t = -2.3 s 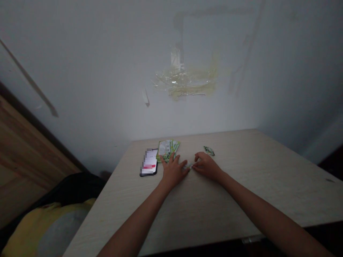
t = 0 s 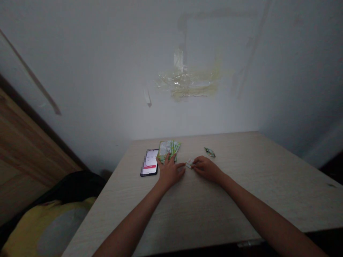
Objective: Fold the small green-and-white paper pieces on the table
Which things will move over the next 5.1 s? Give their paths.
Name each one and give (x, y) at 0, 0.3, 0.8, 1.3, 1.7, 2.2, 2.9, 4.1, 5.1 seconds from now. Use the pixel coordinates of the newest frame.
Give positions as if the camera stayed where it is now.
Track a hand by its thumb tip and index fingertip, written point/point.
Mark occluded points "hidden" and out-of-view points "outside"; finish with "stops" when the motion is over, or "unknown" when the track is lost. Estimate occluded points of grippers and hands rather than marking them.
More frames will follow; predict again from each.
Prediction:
left hand: (185, 170)/(185, 164) (187, 171)/(187, 165) (189, 174)/(190, 169) (190, 177)/(191, 169) (190, 178)/(191, 169) (187, 172)/(190, 168) (186, 170)/(188, 167) (188, 166)/(188, 160) (188, 168)/(188, 163)

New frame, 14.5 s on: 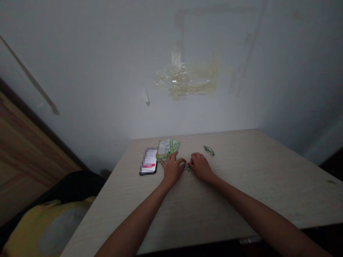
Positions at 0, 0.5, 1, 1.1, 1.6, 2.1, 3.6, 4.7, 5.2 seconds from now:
left hand: (185, 164)/(185, 162) (186, 166)/(186, 164) (186, 166)/(186, 165) (186, 166)/(186, 165) (187, 167)/(187, 163) (188, 166)/(187, 163) (187, 168)/(188, 166) (184, 167)/(182, 170) (183, 166)/(183, 160)

